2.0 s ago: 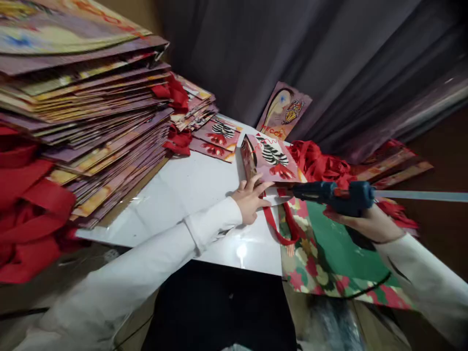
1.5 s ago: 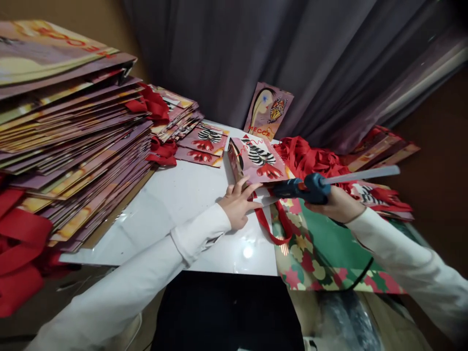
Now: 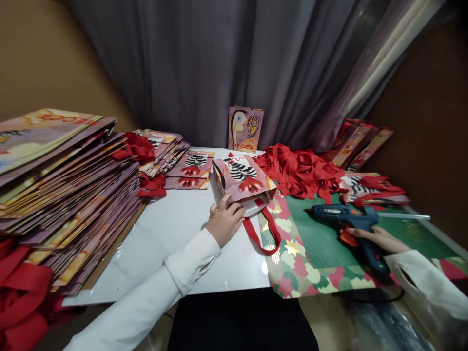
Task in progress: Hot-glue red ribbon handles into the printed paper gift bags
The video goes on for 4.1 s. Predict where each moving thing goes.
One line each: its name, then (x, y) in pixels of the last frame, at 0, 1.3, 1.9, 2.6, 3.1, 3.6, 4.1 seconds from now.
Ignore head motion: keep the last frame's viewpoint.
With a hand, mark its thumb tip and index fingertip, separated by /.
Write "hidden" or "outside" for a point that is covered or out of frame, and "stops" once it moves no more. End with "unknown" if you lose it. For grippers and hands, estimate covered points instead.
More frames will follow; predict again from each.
printed paper gift bag with red handle: (242, 179) (252, 176) (250, 180) (247, 181) stops
right hand: (350, 224)/(359, 234) (284, 194)/(282, 199) (291, 200)/(286, 205) (339, 215)/(331, 222) (417, 228)/(417, 234) (383, 221)/(377, 219) (277, 213)/(270, 200)

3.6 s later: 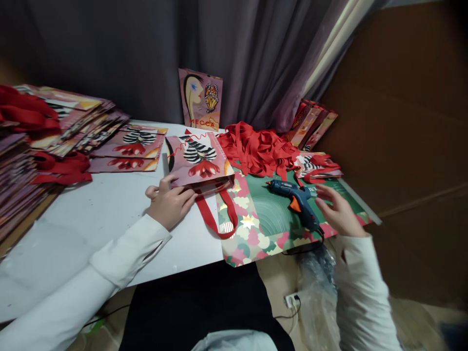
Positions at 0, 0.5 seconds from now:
right hand: (316, 191)/(314, 190) (234, 193)/(228, 181)

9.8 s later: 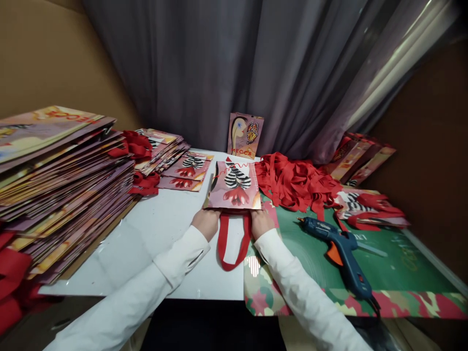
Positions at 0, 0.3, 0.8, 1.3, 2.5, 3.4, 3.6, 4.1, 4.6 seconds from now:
left hand: (216, 215)/(221, 215) (216, 206)/(220, 204) (223, 209)/(229, 204) (228, 213)/(233, 209) (220, 211)/(228, 207) (223, 220)/(233, 210) (227, 215)/(235, 212) (221, 212)/(228, 209) (219, 211)/(224, 208)
right hand: (256, 215)/(248, 203) (254, 207)/(249, 201) (248, 209)/(245, 202) (241, 212)/(239, 210) (248, 211)/(243, 205) (243, 212)/(238, 209) (240, 213)/(238, 213) (253, 211)/(246, 204) (254, 213)/(245, 207)

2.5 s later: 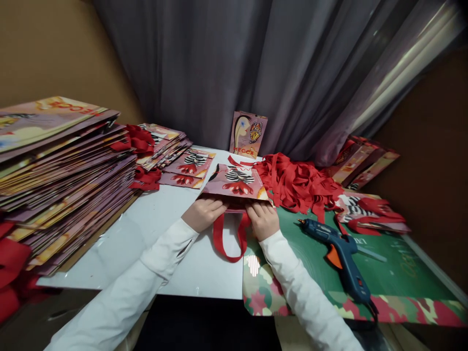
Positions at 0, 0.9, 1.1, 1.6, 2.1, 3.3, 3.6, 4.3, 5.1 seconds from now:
left hand: (221, 209)/(228, 206) (223, 218)/(234, 209) (228, 213)/(235, 211) (222, 210)/(228, 208) (220, 209)/(224, 206) (218, 223)/(229, 207) (225, 248)/(240, 239) (269, 275)/(285, 285) (245, 240)/(249, 227)
right hand: (249, 210)/(244, 204) (243, 212)/(239, 208) (240, 212)/(239, 212) (253, 211)/(246, 204) (254, 212)/(246, 206) (239, 274)/(234, 247) (259, 252)/(248, 251) (288, 282)/(282, 286) (279, 238)/(270, 227)

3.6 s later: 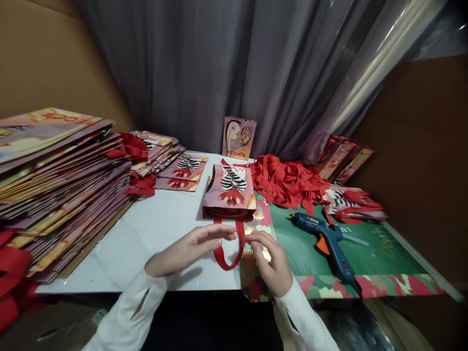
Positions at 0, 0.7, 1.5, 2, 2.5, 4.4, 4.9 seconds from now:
printed paper gift bag with red handle: (230, 188) (230, 188) (230, 188) (230, 187) (230, 186) hidden (220, 176)
left hand: (223, 240)/(235, 232) (261, 256)/(275, 264) (241, 234)/(244, 224) (237, 203)/(237, 198) (225, 221)/(224, 216) unknown
right hand: (253, 242)/(244, 243) (278, 262)/(273, 265) (271, 229)/(263, 220) unknown

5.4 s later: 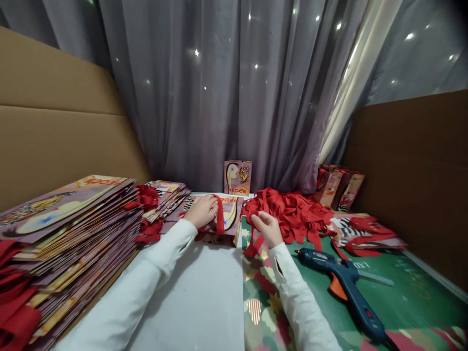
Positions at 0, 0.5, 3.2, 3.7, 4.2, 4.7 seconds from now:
printed paper gift bag with red handle: (218, 216) (220, 217) (232, 211) stops
red ribbon strip: (255, 245) (243, 246) (241, 259) (243, 258) stops
left hand: (216, 207)/(218, 207) (214, 210)/(217, 211) (232, 243)/(231, 239) (232, 243)/(231, 240) stops
right hand: (252, 218)/(252, 218) (237, 234)/(241, 243) (231, 240)/(231, 248) (232, 239)/(235, 246) stops

